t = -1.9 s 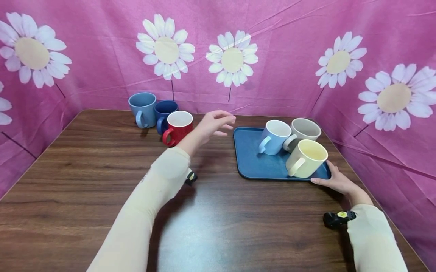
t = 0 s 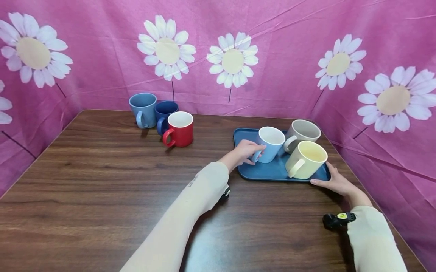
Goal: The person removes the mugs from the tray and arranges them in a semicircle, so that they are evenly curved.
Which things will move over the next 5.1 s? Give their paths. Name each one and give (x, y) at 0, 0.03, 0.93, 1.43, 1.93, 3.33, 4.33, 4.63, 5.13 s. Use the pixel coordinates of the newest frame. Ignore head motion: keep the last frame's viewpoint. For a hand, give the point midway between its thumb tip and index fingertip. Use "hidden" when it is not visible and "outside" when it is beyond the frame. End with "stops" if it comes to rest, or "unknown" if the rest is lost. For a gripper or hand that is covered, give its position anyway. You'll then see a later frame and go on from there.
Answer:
light blue mug with white inside: (269, 144) (269, 144) (258, 149) (237, 145) (214, 144) (187, 146) stops
left hand: (271, 150) (271, 151) (254, 154) (231, 150) (206, 149) (178, 150) (175, 148) (171, 140) (174, 124)

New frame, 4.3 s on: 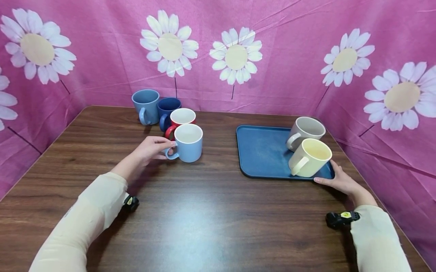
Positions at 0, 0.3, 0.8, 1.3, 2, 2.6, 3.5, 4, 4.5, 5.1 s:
grey mug: (307, 131) (307, 131) (307, 131) (307, 131) (307, 131) (307, 131) (306, 132) (294, 134) (284, 141) (278, 147)
left hand: (177, 144) (174, 136) (177, 120) (205, 107) (268, 120) (295, 131) (299, 140) (291, 139) (284, 147) (275, 154)

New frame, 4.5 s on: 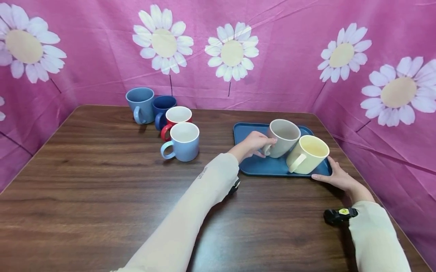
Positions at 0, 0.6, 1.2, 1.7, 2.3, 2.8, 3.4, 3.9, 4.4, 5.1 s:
grey mug: (281, 138) (275, 144) (266, 145) (257, 148) (225, 154) (193, 166) (158, 172) (124, 163) (98, 143) (96, 115)
left hand: (282, 144) (273, 151) (262, 153) (249, 157) (214, 166) (180, 180) (143, 189) (108, 180) (88, 155) (92, 123)

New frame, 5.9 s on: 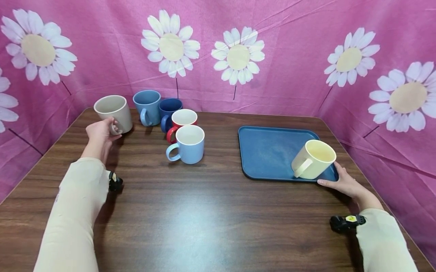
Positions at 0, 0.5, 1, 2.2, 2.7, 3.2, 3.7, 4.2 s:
left hand: (114, 120) (117, 119) (119, 118) (120, 117) (107, 116) (113, 102) (158, 88) (216, 96)

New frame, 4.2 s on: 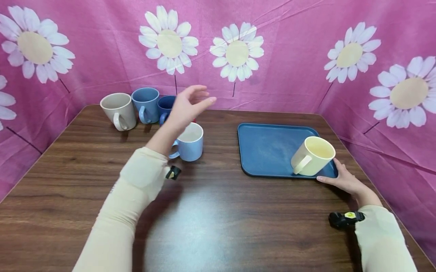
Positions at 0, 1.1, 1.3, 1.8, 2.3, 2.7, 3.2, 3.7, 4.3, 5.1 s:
pale yellow mug: (314, 156) (314, 156) (314, 156) (314, 156) (305, 156) (295, 154) (282, 146) (273, 135) (240, 120) (156, 106)
left hand: (214, 93) (304, 156) (309, 161) (315, 163) (302, 158) (292, 158) (280, 150) (267, 140) (230, 123) (145, 109)

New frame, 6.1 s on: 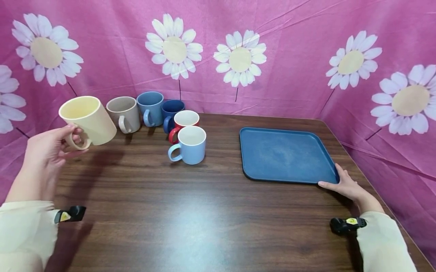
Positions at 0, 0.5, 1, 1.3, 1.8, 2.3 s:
pale yellow mug: (89, 121) (86, 125) (95, 128) (96, 129) (100, 128) hidden
left hand: (75, 126) (78, 128) (90, 131) (94, 132) (99, 131) unknown

